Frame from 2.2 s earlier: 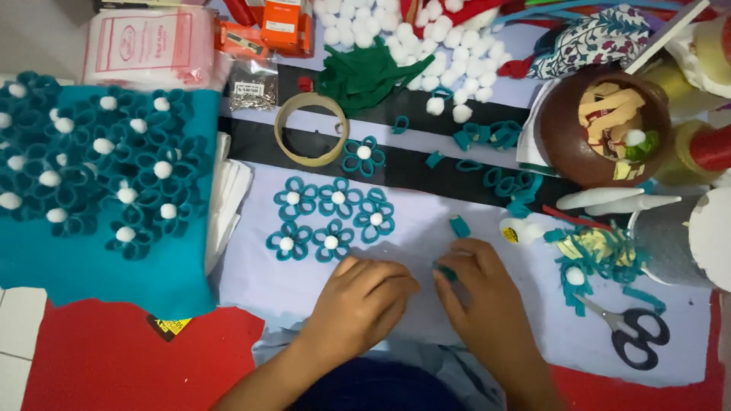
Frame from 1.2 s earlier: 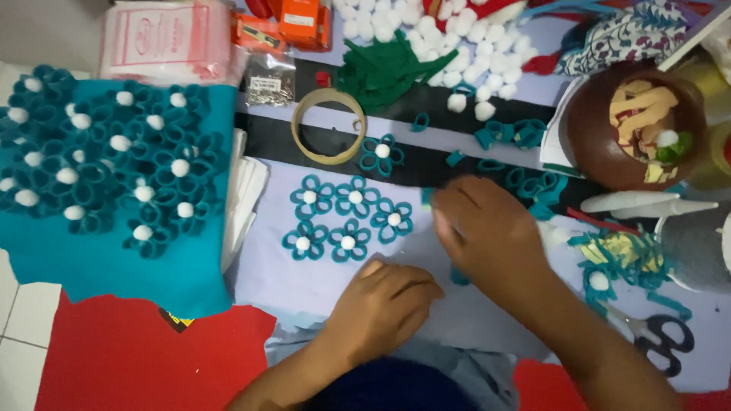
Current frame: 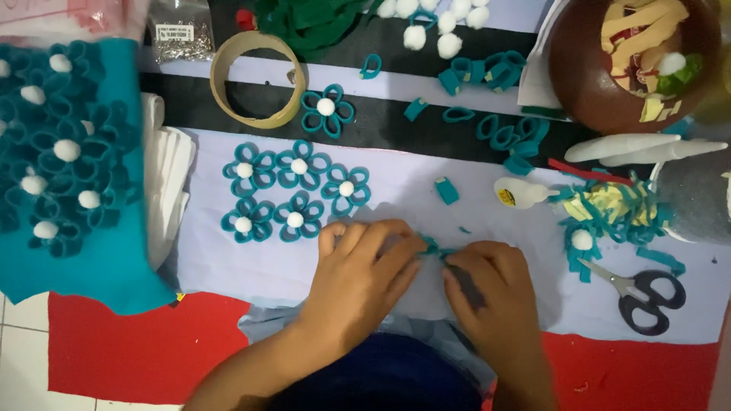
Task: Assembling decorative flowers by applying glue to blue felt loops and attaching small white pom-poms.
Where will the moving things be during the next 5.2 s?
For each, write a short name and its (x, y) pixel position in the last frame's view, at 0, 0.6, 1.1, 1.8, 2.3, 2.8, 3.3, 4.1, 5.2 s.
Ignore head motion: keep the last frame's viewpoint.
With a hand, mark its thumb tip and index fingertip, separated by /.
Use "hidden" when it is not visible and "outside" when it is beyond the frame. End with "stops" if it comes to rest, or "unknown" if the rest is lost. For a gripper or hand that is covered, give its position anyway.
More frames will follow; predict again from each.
small white glue bottle: (522, 193) (522, 193) (522, 193) (522, 193) (522, 193) (522, 193) (522, 193) (531, 217) (551, 286)
teal felt loop: (447, 191) (447, 191) (447, 191) (440, 257) (436, 248) (439, 251) (441, 248) (433, 255) (433, 255)
teal felt loop: (448, 256) (443, 261) (429, 252) (416, 240) (423, 244) (422, 246) (427, 241) (428, 248) (454, 283)
teal felt loop: (427, 244) (424, 46) stops
left hand: (412, 265)/(421, 243) (422, 225)/(443, 169) (405, 266)/(422, 245) (405, 257)/(413, 241) (410, 262)/(418, 246) (412, 262)/(417, 237) (407, 258)/(422, 241) (418, 273)/(414, 261) (434, 311)/(433, 303)
right hand: (442, 281)/(449, 261) (450, 280)/(454, 263) (456, 230)/(465, 199) (444, 287)/(448, 262) (444, 278)/(439, 259) (444, 273)/(452, 253) (446, 276)/(445, 259) (512, 223)/(536, 222) (612, 290)/(583, 261)

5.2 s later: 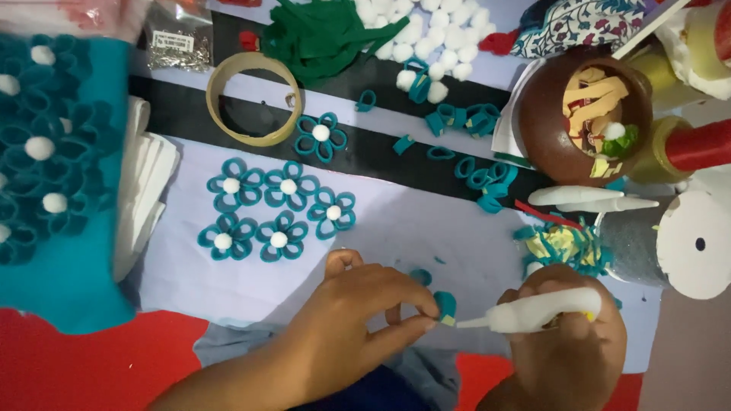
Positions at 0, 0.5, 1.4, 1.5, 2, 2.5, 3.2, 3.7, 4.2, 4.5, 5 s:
small white glue bottle: (539, 311) (534, 313) (536, 312) (533, 318) (537, 316) (538, 318) (543, 317) (539, 315) (541, 335) (541, 333) (549, 311)
right hand: (575, 314)/(551, 289) (575, 318)/(550, 297) (580, 315)/(550, 294) (565, 320)/(543, 302) (551, 330)/(552, 303) (573, 320)/(553, 298) (565, 324)/(562, 305) (570, 316)/(557, 292) (576, 336)/(555, 308) (572, 335)/(552, 309) (582, 317)/(562, 291)

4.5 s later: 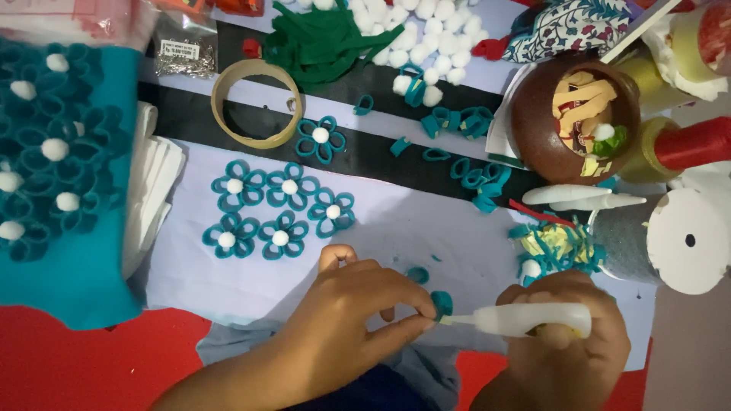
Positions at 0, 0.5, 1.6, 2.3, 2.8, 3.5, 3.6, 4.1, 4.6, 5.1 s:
small white glue bottle: (529, 320) (536, 300) (492, 254) (484, 253) stops
teal felt loop: (441, 305) (441, 305) (385, 249) (394, 256) (409, 278) stops
left hand: (427, 330)/(425, 327) (427, 330)/(425, 327) (377, 267)/(380, 258) (383, 275)/(389, 266) (390, 300)/(406, 282) (393, 302)/(410, 281) (393, 303)/(409, 285) (397, 305)/(411, 287) (396, 305)/(412, 289) (398, 299)/(407, 287)
right hand: (560, 324)/(542, 300) (570, 306)/(551, 283) (472, 263)/(490, 270) (422, 292)/(425, 277) (430, 308)/(427, 298) (429, 310)/(424, 294) (429, 309)/(424, 295) (436, 310)/(425, 293) (429, 309)/(420, 297) (425, 308)/(425, 295)

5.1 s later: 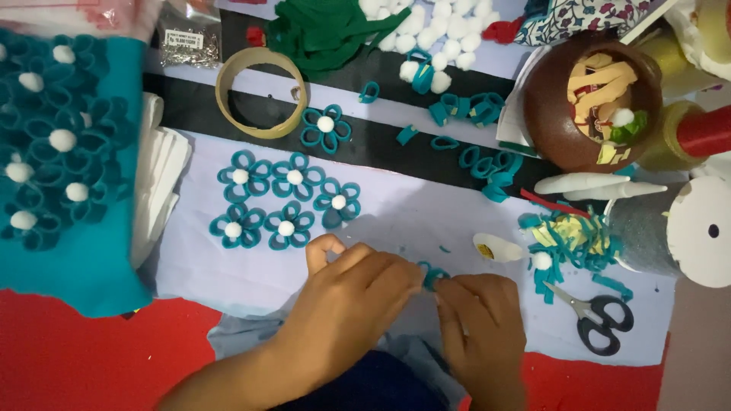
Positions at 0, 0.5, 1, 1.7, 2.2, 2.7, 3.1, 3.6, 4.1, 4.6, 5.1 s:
teal felt loop: (436, 277) (421, 281) (417, 281) (422, 270) (439, 286) (452, 290) (444, 287) (457, 291) (463, 292) (487, 284) (486, 289)
teal felt loop: (424, 271) (407, 277) (402, 281) (408, 268) (410, 265) (410, 265) (419, 276) (438, 272) (448, 272) (476, 274) (469, 283)
left hand: (409, 291)/(418, 279) (400, 301)/(403, 260) (404, 295)/(401, 267) (392, 287)/(398, 257) (397, 286)/(395, 254) (402, 292)/(402, 256) (418, 290)/(422, 269) (407, 302)/(417, 268) (423, 277)/(446, 267) (452, 281)/(463, 263) (450, 295)/(471, 277)
right hand: (437, 300)/(437, 287) (419, 307)/(423, 290) (415, 307)/(424, 283) (429, 290)/(432, 275) (440, 310)/(448, 294) (450, 311)/(456, 296) (441, 313)/(445, 292) (453, 314)/(458, 300) (458, 318)/(464, 303) (490, 313)/(486, 297) (492, 318)/(486, 303)

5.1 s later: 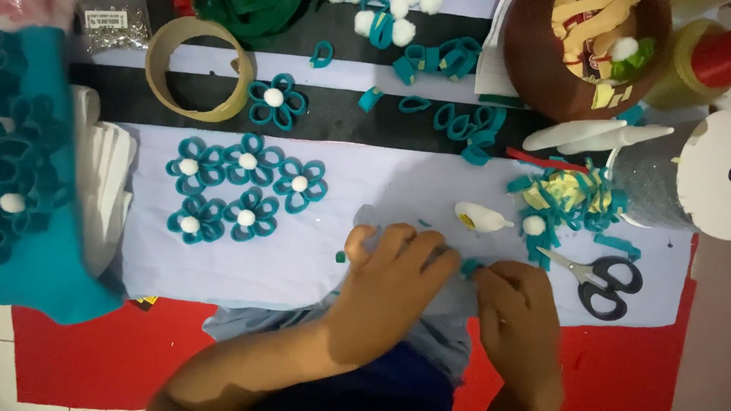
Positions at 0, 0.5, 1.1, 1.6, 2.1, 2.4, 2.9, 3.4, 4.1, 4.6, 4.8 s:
teal felt loop: (469, 267) (459, 271) (445, 276) (444, 280) (447, 281) (448, 278) (446, 280) (433, 279) (383, 260) stops
teal felt loop: (446, 264) (438, 275) (434, 279) (436, 280) (440, 282) (440, 281) (434, 278) (423, 280) (370, 264) stops
left hand: (430, 277)/(451, 256) (420, 282)/(435, 275) (402, 289)/(427, 283) (404, 296)/(429, 285) (407, 299)/(431, 294) (425, 291)/(428, 287) (422, 293)/(426, 284) (412, 293)/(414, 287) (373, 278)/(376, 241) (378, 280)/(380, 242) (380, 277)/(383, 237)
right hand: (484, 294)/(475, 280) (468, 296)/(460, 278) (458, 299)/(447, 290) (444, 311)/(445, 288) (448, 306)/(446, 291) (446, 301)/(449, 287) (449, 304)/(450, 290) (435, 307)/(431, 288) (393, 281)/(392, 266) (420, 295)/(433, 274) (460, 248)/(514, 227)

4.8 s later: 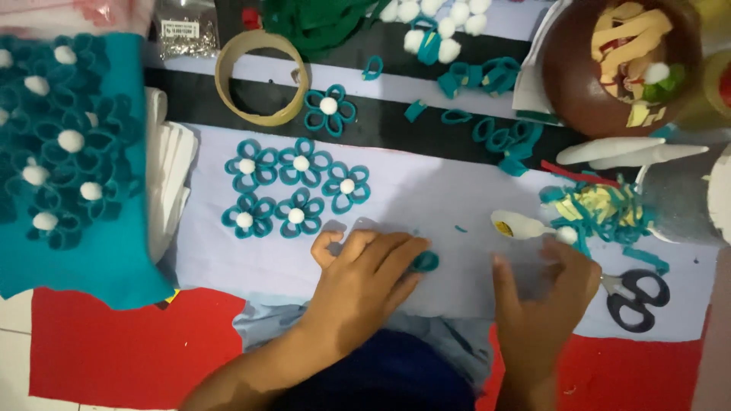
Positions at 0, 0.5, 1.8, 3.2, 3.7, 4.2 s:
teal felt loop: (426, 261) (441, 256) (430, 252) (431, 239) (431, 239) (422, 234)
teal felt loop: (417, 264) (425, 247) (418, 249) (417, 236) (417, 236) (410, 230)
left hand: (419, 280)/(425, 241) (428, 267)/(435, 228) (407, 268)/(417, 252) (436, 262)/(422, 207) (422, 262)/(416, 220) (407, 261)/(411, 232)
right hand: (493, 257)/(546, 240) (497, 233)/(529, 232) (433, 276)/(434, 258) (595, 255)/(640, 238) (500, 137)/(510, 136) (463, 287)/(461, 271)

